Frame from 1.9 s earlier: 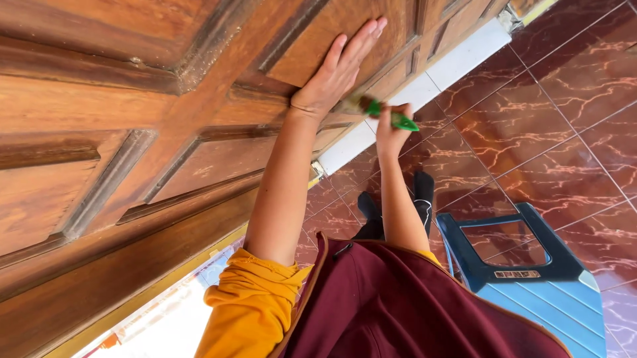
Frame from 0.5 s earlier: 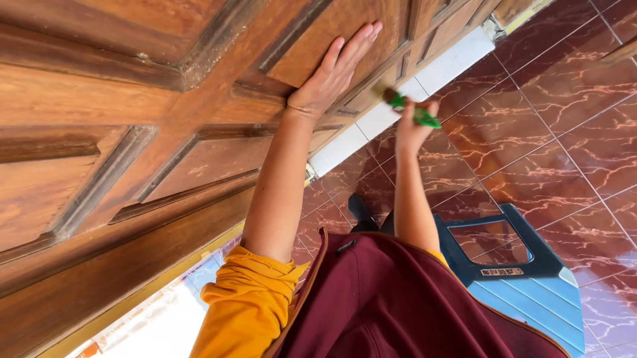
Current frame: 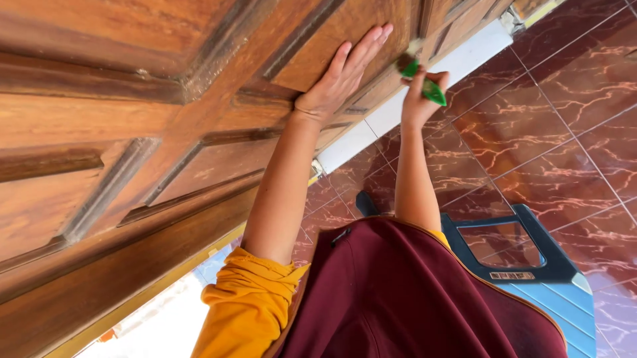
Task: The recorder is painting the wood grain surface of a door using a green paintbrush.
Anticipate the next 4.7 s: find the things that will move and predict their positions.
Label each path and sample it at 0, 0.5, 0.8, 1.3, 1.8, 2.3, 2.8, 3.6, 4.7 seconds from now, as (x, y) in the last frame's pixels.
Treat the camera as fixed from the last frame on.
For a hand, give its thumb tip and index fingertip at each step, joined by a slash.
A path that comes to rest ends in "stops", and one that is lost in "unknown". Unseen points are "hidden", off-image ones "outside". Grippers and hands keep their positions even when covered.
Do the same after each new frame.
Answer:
green-handled paintbrush: (419, 78) (441, 63) (406, 92) (437, 66) (448, 65) (452, 62) (449, 60) (397, 102) (390, 108)
left hand: (360, 60)/(379, 35) (357, 62)/(377, 36) (366, 59)/(384, 32) (366, 62)/(386, 34) (364, 64)/(384, 36) (361, 64)/(383, 35) (365, 63)/(387, 36) (373, 60)/(391, 35) (366, 60)/(384, 37)
right hand: (421, 68)/(424, 78) (446, 51)/(448, 61) (414, 82)/(414, 89) (440, 58)/(442, 68) (451, 50)/(454, 61) (457, 47)/(460, 61) (452, 48)/(456, 59) (396, 93)/(398, 97) (382, 106)/(381, 106)

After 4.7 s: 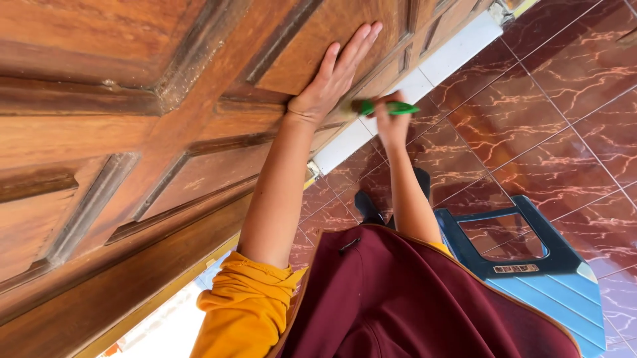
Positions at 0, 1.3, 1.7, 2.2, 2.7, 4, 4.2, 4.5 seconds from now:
green-handled paintbrush: (380, 106) (389, 116) (430, 62) (372, 112) (417, 86) (482, 94) (491, 77) (436, 134)
left hand: (351, 60)/(368, 35) (352, 57)/(371, 32) (351, 56)/(368, 31) (346, 58)/(366, 30) (338, 57)/(358, 30) (361, 90)/(391, 56) (392, 122)/(394, 86) (387, 173)/(378, 144)
right hand: (371, 105)/(371, 104) (393, 108)/(396, 110) (438, 51)/(436, 62) (371, 102)/(374, 110) (422, 74)/(425, 82) (474, 99)/(493, 106) (477, 86)/(507, 98) (428, 137)/(441, 145)

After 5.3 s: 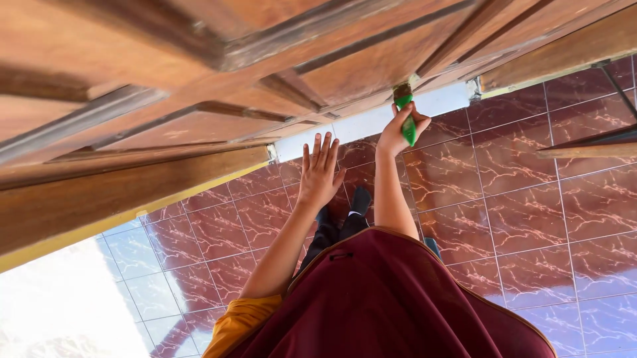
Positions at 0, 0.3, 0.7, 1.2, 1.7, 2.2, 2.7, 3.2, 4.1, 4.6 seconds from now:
green-handled paintbrush: (405, 109) (370, 115) (365, 126) (357, 99) (365, 113) (365, 100) (376, 98) (364, 150) (476, 98) (582, 40)
left hand: (344, 168)/(335, 138) (340, 169)/(326, 138) (334, 169)/(322, 138) (331, 167)/(319, 137) (330, 167)/(319, 135) (328, 171)/(317, 141) (330, 169)/(319, 137) (336, 176)/(327, 142) (404, 121)/(393, 67) (459, 78)/(434, 29)
right hand: (407, 102)/(407, 109) (375, 109)/(377, 113) (365, 123)/(373, 129) (351, 105)/(361, 114) (354, 111)/(363, 111) (371, 90)/(374, 94) (377, 94)/(381, 94) (369, 143)/(373, 148) (491, 92)/(493, 90) (582, 38)/(594, 29)

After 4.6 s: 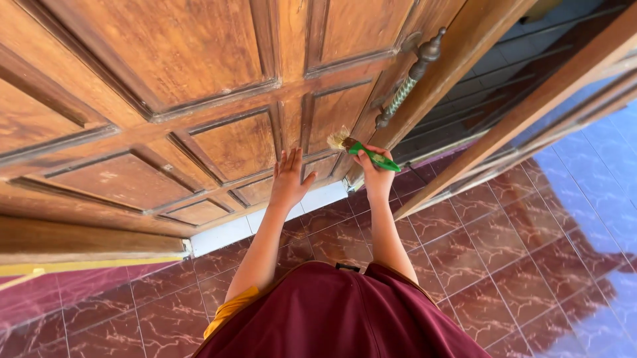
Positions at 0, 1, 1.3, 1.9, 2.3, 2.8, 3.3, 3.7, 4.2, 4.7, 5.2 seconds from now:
green-handled paintbrush: (363, 152) (352, 128) (321, 120) (371, 104) (330, 117) (348, 115) (361, 114) (339, 122) (387, 112) (337, 124) (373, 115)
left hand: (316, 173)/(298, 148) (310, 154)/(292, 128) (314, 155)/(298, 127) (314, 145)/(293, 119) (314, 147)/(290, 121) (314, 149)/(290, 125) (312, 151)/(290, 126) (313, 154)/(291, 128) stops
right hand: (362, 151)/(367, 147) (349, 129)/(359, 125) (314, 120)/(325, 117) (363, 98)/(373, 100) (325, 119)/(334, 115) (340, 109)/(347, 108) (355, 111)/(362, 111) (333, 115)/(340, 117) (380, 110)/(384, 106) (331, 120)/(336, 123) (370, 113)/(379, 112)

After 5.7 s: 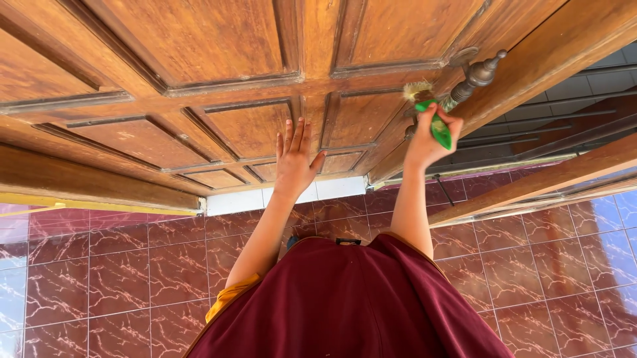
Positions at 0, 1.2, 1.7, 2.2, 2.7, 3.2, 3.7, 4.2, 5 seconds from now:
green-handled paintbrush: (429, 112) (347, 137) (373, 118) (356, 136) (354, 134) (341, 116) (380, 109) (339, 134) (361, 130)
left hand: (325, 151)/(307, 123) (328, 158)/(316, 128) (326, 158)/(314, 128) (323, 161)/(310, 132) (325, 163)/(315, 133) (323, 159)/(311, 130) (321, 159)/(308, 132) (322, 161)/(310, 132) (320, 167)/(309, 139)
right hand: (432, 106)/(436, 113) (342, 139)/(348, 142) (364, 124)/(374, 127) (352, 136)/(357, 142) (354, 131)/(358, 131) (335, 112)/(345, 111) (374, 104)/(383, 107) (334, 135)/(338, 136) (359, 123)/(363, 131)

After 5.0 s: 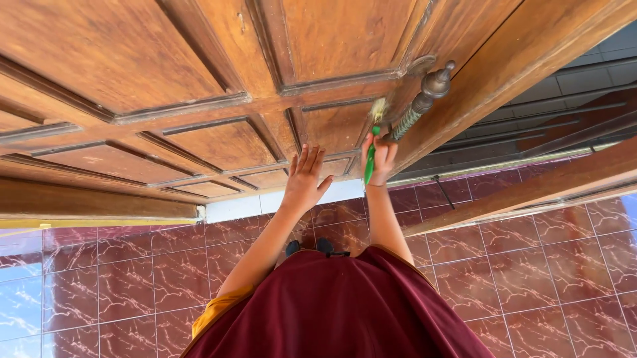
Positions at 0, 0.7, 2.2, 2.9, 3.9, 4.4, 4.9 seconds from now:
green-handled paintbrush: (373, 139) (371, 137) (366, 155) (352, 164) (360, 161) (359, 132) (345, 144)
left hand: (333, 176)/(321, 149) (327, 174)/(317, 148) (321, 180)/(309, 155) (323, 187)/(312, 161) (319, 185)/(308, 159) (307, 171)/(302, 142) (294, 166)/(297, 137)
right hand: (371, 133)/(375, 141) (365, 132)/(370, 139) (360, 152)/(365, 156) (348, 162)/(353, 164) (353, 161)/(362, 162) (357, 122)/(362, 128) (343, 138)/(347, 143)

